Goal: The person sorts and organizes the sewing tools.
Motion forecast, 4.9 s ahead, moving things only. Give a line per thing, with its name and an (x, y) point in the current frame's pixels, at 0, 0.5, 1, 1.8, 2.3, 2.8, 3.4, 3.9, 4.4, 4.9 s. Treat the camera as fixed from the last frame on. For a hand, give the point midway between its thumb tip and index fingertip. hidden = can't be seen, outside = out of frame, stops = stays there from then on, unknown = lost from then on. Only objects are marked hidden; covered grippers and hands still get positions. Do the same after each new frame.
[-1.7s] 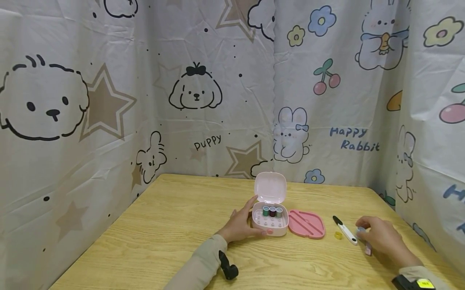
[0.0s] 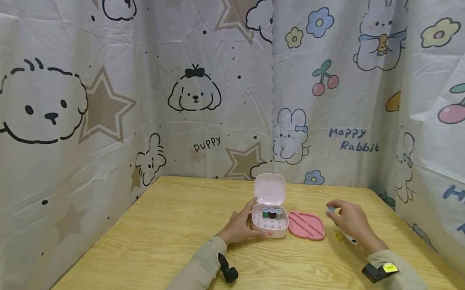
light blue thread spool: (331, 210) (322, 209) (308, 208) (283, 207) (274, 206) (265, 206) (259, 207) stops
right hand: (324, 208) (316, 207) (302, 206) (278, 205) (268, 205) (259, 204) (254, 205) stops

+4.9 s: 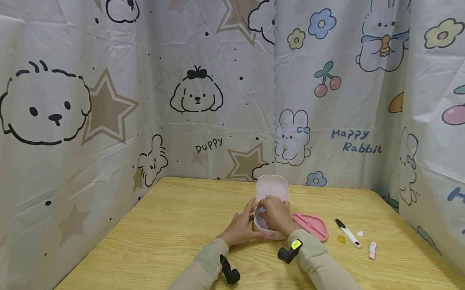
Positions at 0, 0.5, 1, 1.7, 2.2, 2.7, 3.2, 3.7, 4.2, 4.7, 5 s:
right hand: (257, 210) (257, 210) (257, 209) (258, 210) (257, 210) (257, 211) (260, 209) (269, 203) (282, 201) (295, 208) (299, 216)

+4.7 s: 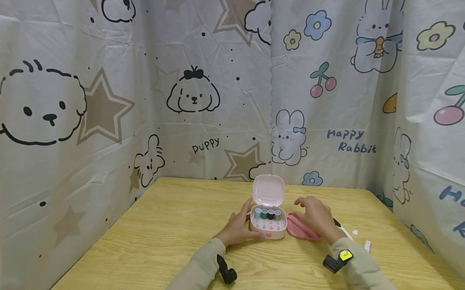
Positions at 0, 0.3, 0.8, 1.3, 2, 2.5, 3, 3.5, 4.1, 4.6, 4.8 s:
pink divided tray: (300, 228) (300, 228) (296, 225) (295, 226) (295, 224) (295, 219) (295, 217) (291, 214) (273, 213) (260, 215) (257, 215)
right hand: (291, 207) (295, 215) (295, 220) (296, 221) (297, 219) (298, 214) (297, 211) (294, 209) (275, 209) (264, 210) (262, 211)

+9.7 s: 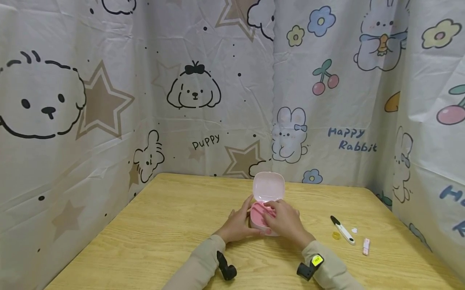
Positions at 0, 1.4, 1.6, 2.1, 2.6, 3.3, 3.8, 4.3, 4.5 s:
right hand: (262, 208) (274, 204) (278, 204) (288, 205) (296, 207) (313, 211) (327, 216) (346, 221) (352, 226)

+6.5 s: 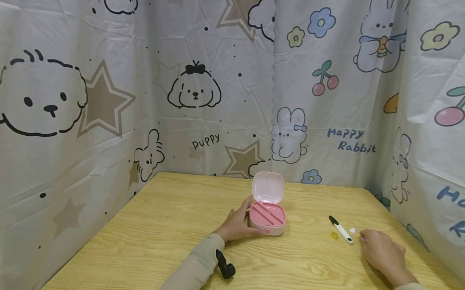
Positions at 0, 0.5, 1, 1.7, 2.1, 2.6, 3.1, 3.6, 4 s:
small pale pink sewing tool: (363, 238) (358, 235) (353, 229) (333, 216) (323, 210) (309, 206) (295, 205) (280, 205) (266, 207)
right hand: (356, 235) (350, 229) (345, 224) (327, 213) (316, 207) (304, 203) (291, 201) (277, 203) (265, 205)

